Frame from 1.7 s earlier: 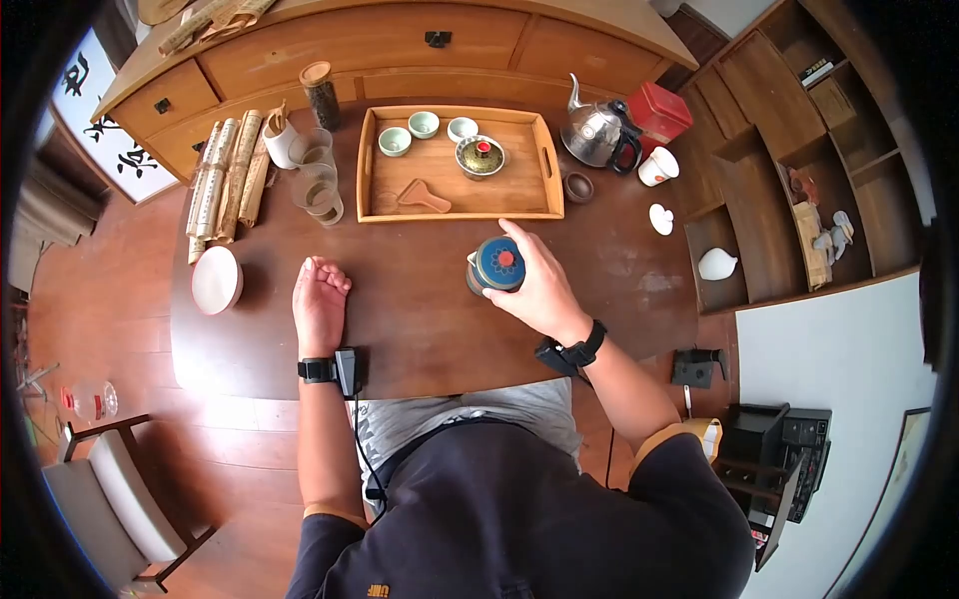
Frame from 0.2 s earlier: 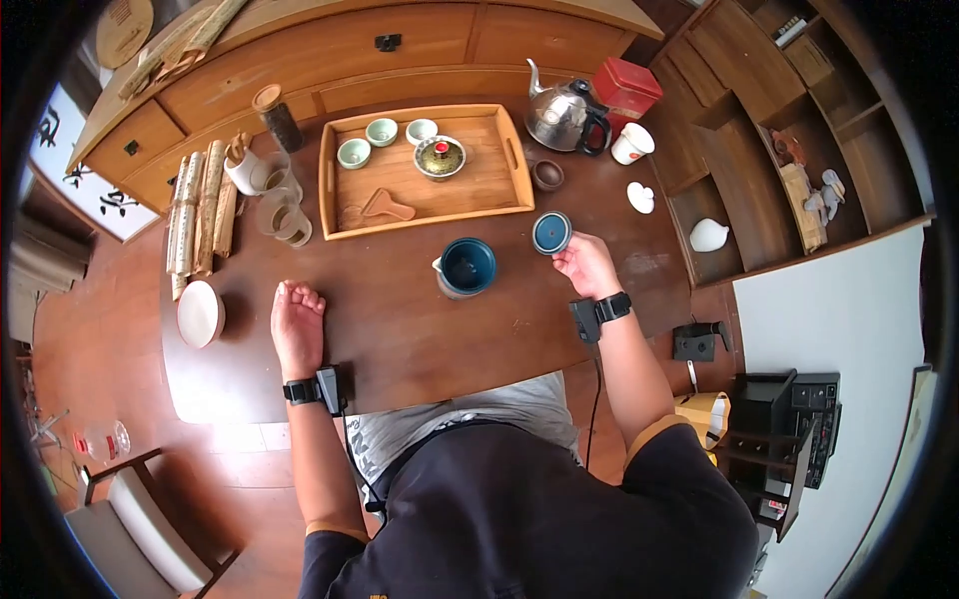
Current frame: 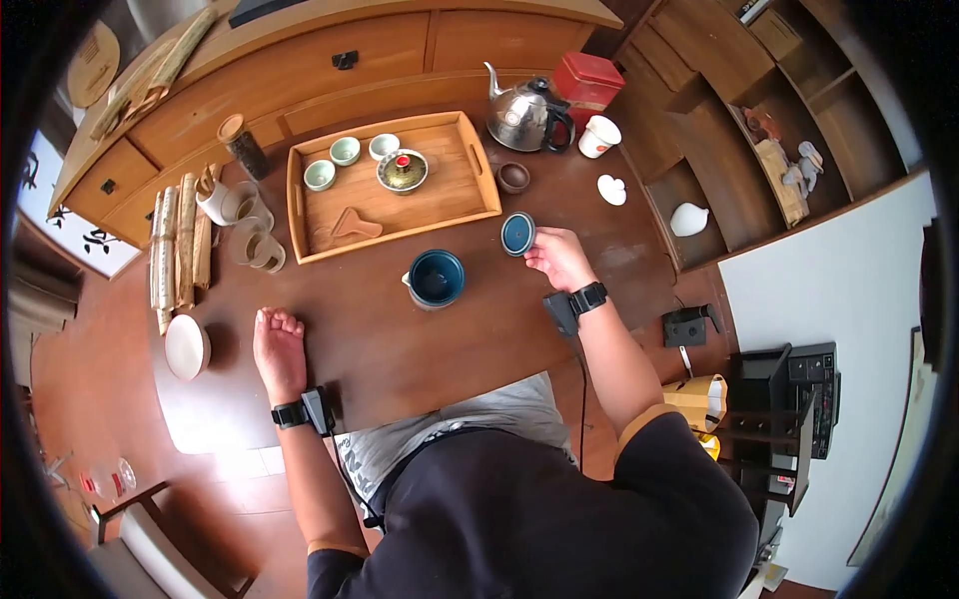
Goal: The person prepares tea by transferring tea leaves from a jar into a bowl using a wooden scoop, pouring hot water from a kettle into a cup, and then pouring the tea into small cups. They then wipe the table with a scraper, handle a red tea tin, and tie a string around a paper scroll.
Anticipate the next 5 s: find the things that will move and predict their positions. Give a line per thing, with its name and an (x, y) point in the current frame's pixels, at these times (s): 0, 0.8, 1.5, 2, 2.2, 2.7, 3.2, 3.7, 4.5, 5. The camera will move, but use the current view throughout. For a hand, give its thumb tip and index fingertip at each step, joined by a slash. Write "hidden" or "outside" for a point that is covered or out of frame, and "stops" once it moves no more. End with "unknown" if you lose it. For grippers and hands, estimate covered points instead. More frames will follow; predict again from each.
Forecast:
blue teapot lid: (517, 234) (540, 225) stops
green gaiwan lid with red knob: (403, 169) (403, 169) (403, 169) (403, 169) (403, 169) (402, 169) (399, 166) (422, 152) (397, 170) (401, 170)
right hand: (529, 231)/(521, 233) (549, 227)/(543, 226) (578, 246)/(572, 239) (472, 209)/(474, 198) (432, 185)/(435, 171) (401, 172)/(407, 156) (404, 159)/(409, 157) (419, 142)/(419, 144) (400, 172)/(404, 165) (398, 202)/(405, 159)

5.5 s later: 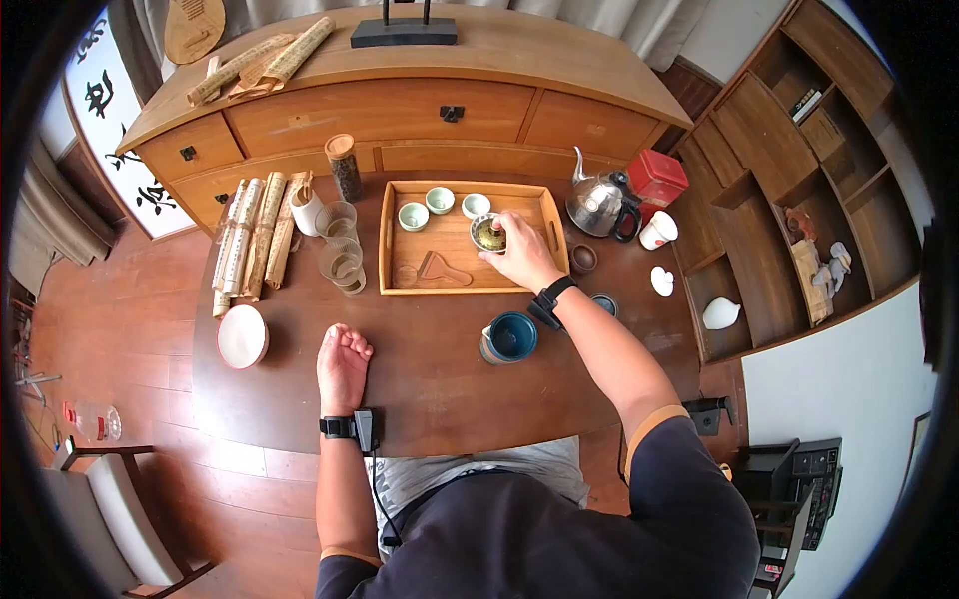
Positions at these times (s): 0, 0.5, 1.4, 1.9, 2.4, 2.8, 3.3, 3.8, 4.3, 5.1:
patterned gaiwan bowl: (490, 235) (490, 236) (566, 281) (587, 353) (550, 407) (495, 409) (482, 395) (487, 387) (489, 389) (498, 394)
green gaiwan lid with red knob: (491, 232) (491, 232) (574, 278) (598, 351) (560, 404) (506, 410) (483, 396) (494, 388) (502, 377) (498, 395)
left hand: (332, 328)/(345, 329) (332, 329)/(344, 329) (334, 328)/(344, 330) (336, 327)/(349, 330) (433, 384)/(430, 365) (496, 440)/(494, 382) (491, 419)/(474, 366) (501, 416)/(480, 360) (499, 413)/(478, 359) (510, 422)/(489, 365)
right hand: (484, 254)/(499, 226) (485, 249)/(498, 225) (569, 313)/(584, 272) (589, 380)/(606, 348) (555, 427)/(568, 402) (500, 436)/(512, 408) (477, 438)/(487, 390) (495, 423)/(503, 384) (513, 384)/(521, 376) (516, 417)/(511, 411)

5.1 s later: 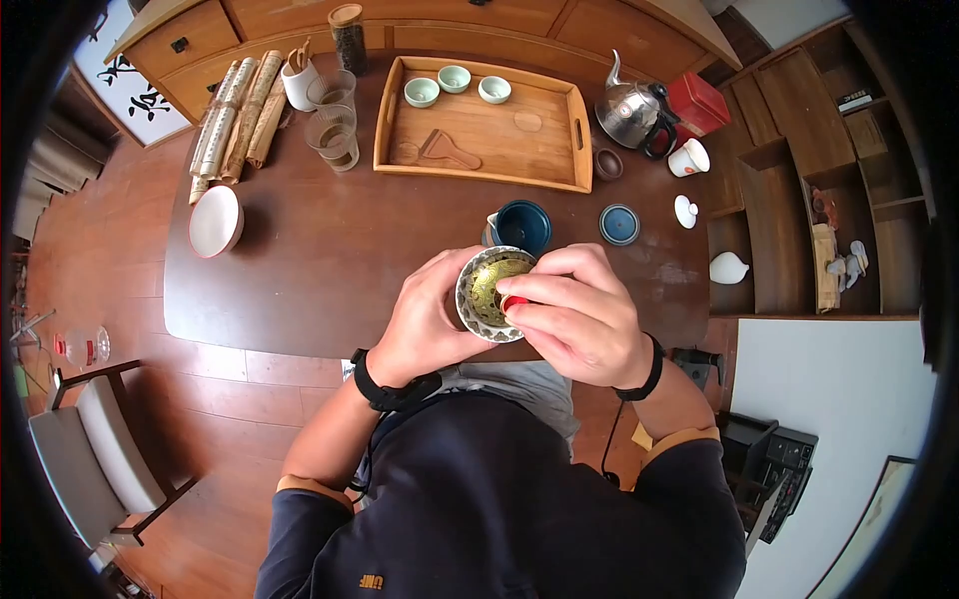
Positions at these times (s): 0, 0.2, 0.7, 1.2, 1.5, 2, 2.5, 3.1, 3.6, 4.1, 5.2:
green gaiwan lid with red knob: (503, 291) (503, 290) (510, 281) (513, 284) (508, 289) (510, 283) (531, 260) (513, 286) (531, 263) (512, 291) (512, 295)
right hand: (522, 323)/(520, 313) (523, 322)/(523, 310) (530, 316)/(522, 301) (532, 308)/(537, 296) (524, 311)/(523, 301) (531, 312)/(525, 299) (550, 292)/(548, 279) (535, 317)/(526, 302) (549, 299)/(545, 283) (534, 322)/(528, 306) (527, 317)/(528, 300)

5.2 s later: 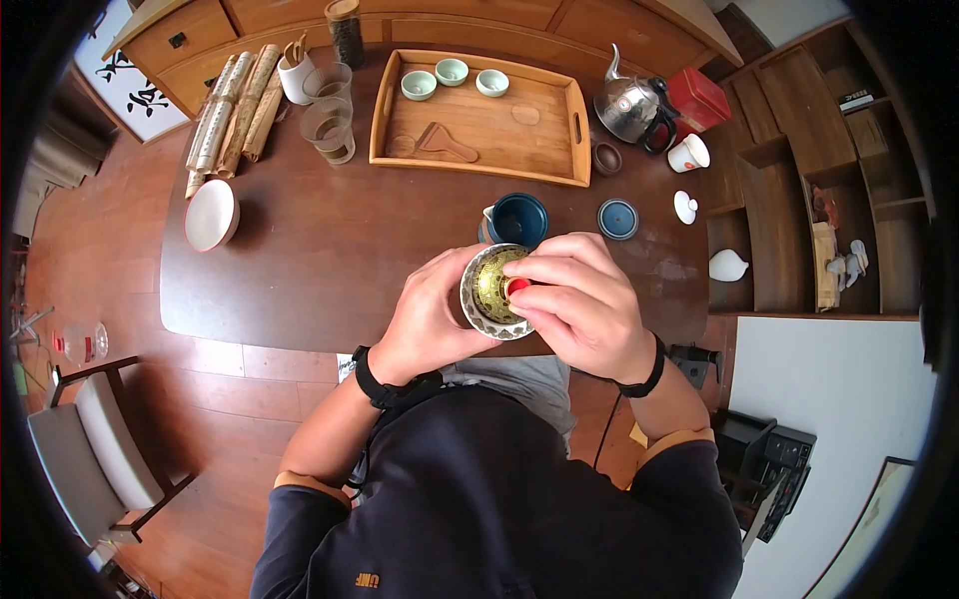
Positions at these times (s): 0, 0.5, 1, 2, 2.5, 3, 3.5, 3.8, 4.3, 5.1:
patterned gaiwan bowl: (503, 292) (504, 294) (503, 295) (511, 302) (511, 299) (511, 293) (514, 290) (518, 293) (526, 288) (564, 239)
green gaiwan lid with red knob: (506, 288) (508, 290) (508, 291) (516, 296) (514, 293) (514, 289) (518, 287) (521, 289) (531, 283) (567, 236)
left hand: (513, 330)/(499, 251) (515, 332)/(500, 253) (512, 329)/(500, 254) (510, 343)/(512, 259) (507, 340)/(516, 256) (515, 343)/(497, 250) (513, 332)/(505, 249) (514, 333)/(512, 250) (502, 325)/(516, 249) (383, 262)/(379, 242)
right hand: (522, 310)/(522, 293) (523, 313)/(525, 297) (505, 354)/(520, 291) (519, 352)/(523, 297) (515, 342)/(523, 292) (510, 337)/(523, 287) (510, 331)/(525, 284) (512, 331)/(528, 287) (521, 320)/(536, 280) (556, 268)/(570, 229)

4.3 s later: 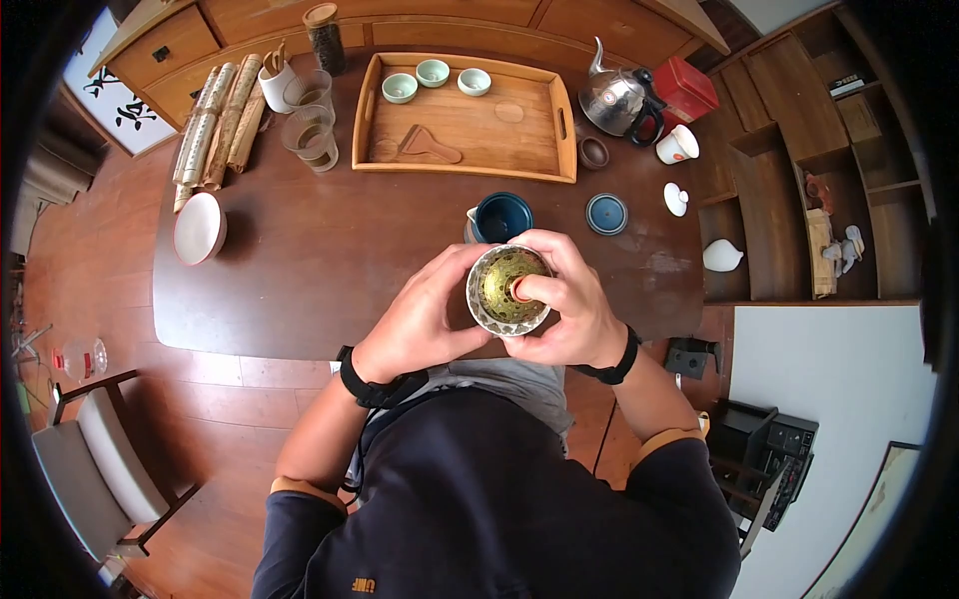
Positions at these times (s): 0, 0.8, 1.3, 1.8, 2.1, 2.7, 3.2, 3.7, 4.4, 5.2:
patterned gaiwan bowl: (509, 291) (548, 239) (549, 217) (541, 209) (538, 208) (533, 208) (524, 206) (520, 207) (514, 211) (505, 215)
green gaiwan lid with red knob: (514, 286) (551, 236) (553, 215) (545, 205) (541, 204) (536, 203) (529, 200) (522, 199) (516, 199) (506, 200)
left hand: (487, 329)/(499, 251) (368, 269)/(363, 249) (347, 260)/(344, 243) (344, 260)/(342, 245) (342, 259)/(341, 248) (341, 261)/(340, 251) (341, 262)/(341, 253) (335, 262)/(335, 255) stops
right hand: (506, 323)/(518, 283) (542, 269)/(553, 228) (548, 247)/(550, 207) (545, 238)/(537, 204) (545, 237)/(532, 205) (543, 235)/(523, 205) (539, 233)/(513, 204) (539, 233)/(504, 204) (532, 234)/(500, 210) (521, 231)/(498, 220)

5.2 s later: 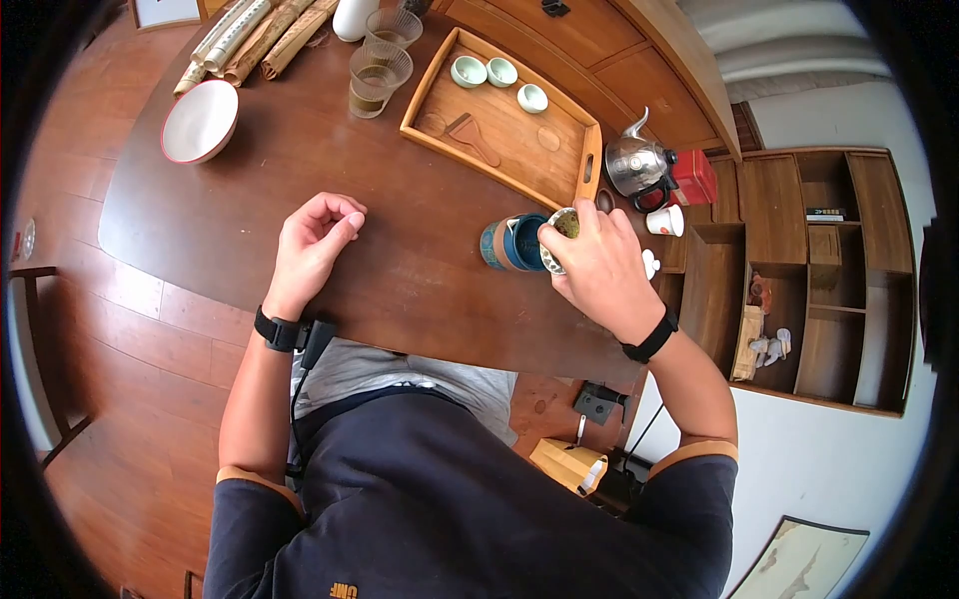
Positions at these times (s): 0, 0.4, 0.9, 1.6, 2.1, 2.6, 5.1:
patterned gaiwan bowl: (560, 241) (559, 243) (558, 243) (558, 244) (558, 243) (556, 243) (543, 253)
right hand: (566, 259)/(555, 243) (566, 260)/(555, 243) (567, 260)/(554, 244) (565, 265)/(552, 241) (564, 264)/(549, 240) (563, 262)/(547, 240) (551, 243)/(539, 240)

